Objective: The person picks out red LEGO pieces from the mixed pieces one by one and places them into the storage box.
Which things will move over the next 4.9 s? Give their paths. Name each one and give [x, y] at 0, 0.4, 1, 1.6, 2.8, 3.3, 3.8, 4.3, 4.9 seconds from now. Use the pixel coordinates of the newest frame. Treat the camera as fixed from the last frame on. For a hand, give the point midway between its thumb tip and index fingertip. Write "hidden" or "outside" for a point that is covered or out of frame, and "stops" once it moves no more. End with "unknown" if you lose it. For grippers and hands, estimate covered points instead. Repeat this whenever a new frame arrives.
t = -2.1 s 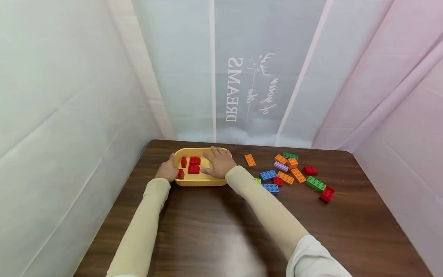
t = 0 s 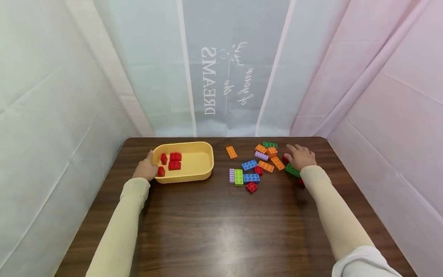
red LEGO brick: [285, 158] [285, 158] [292, 155] [290, 153] [241, 152] [218, 155] [204, 158] [192, 163] [180, 170]
right hand: [290, 151] [295, 156] [299, 155] [293, 154] [244, 154] [220, 157] [206, 159] [194, 164] [182, 172]

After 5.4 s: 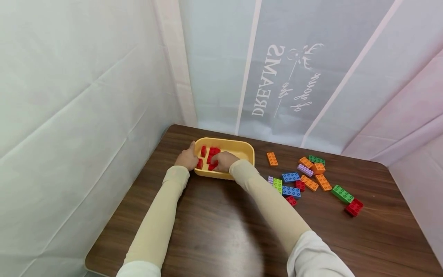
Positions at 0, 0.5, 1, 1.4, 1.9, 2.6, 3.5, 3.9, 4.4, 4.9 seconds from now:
red rectangular LEGO brick: [354, 207] [354, 207] [354, 207] [354, 207] [354, 207] [358, 206] [331, 189] [309, 180] [281, 165] [253, 158]
right hand: [215, 170] [214, 165] [247, 161] [295, 168] [359, 202] [359, 207] [332, 192] [311, 181] [282, 167] [253, 160]

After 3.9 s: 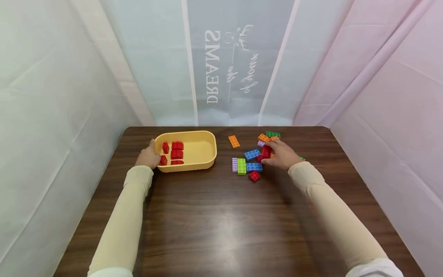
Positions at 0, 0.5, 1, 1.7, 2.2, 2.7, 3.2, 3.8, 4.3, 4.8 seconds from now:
red rectangular LEGO brick: [266, 152] [240, 144] [213, 144] [193, 149] [188, 152] stops
red square LEGO brick: [260, 159] [260, 159] [260, 159] [260, 159] [260, 159] [260, 159] [263, 161] [266, 162] [266, 155] [254, 148]
right hand: [268, 153] [241, 146] [214, 145] [193, 150] [189, 154] [192, 147] [246, 147] [272, 166] [270, 157] [257, 149]

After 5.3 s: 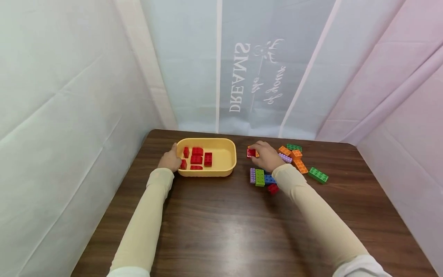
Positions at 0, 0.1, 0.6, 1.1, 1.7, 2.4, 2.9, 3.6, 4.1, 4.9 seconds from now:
red square LEGO brick: [251, 153] [246, 153] [228, 150] [218, 151] stops
red square LEGO brick: [273, 189] [273, 189] [273, 189] [273, 189] [273, 189] [273, 189] [273, 189] [274, 187] [264, 172] [239, 162]
right hand: [253, 154] [248, 153] [230, 151] [220, 152] [218, 152] [230, 148] [273, 175] [279, 189] [269, 174] [243, 164]

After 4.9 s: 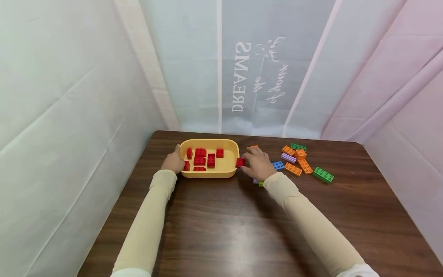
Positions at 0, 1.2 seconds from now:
red square LEGO brick: [241, 162] [222, 166]
right hand: [245, 165] [226, 168]

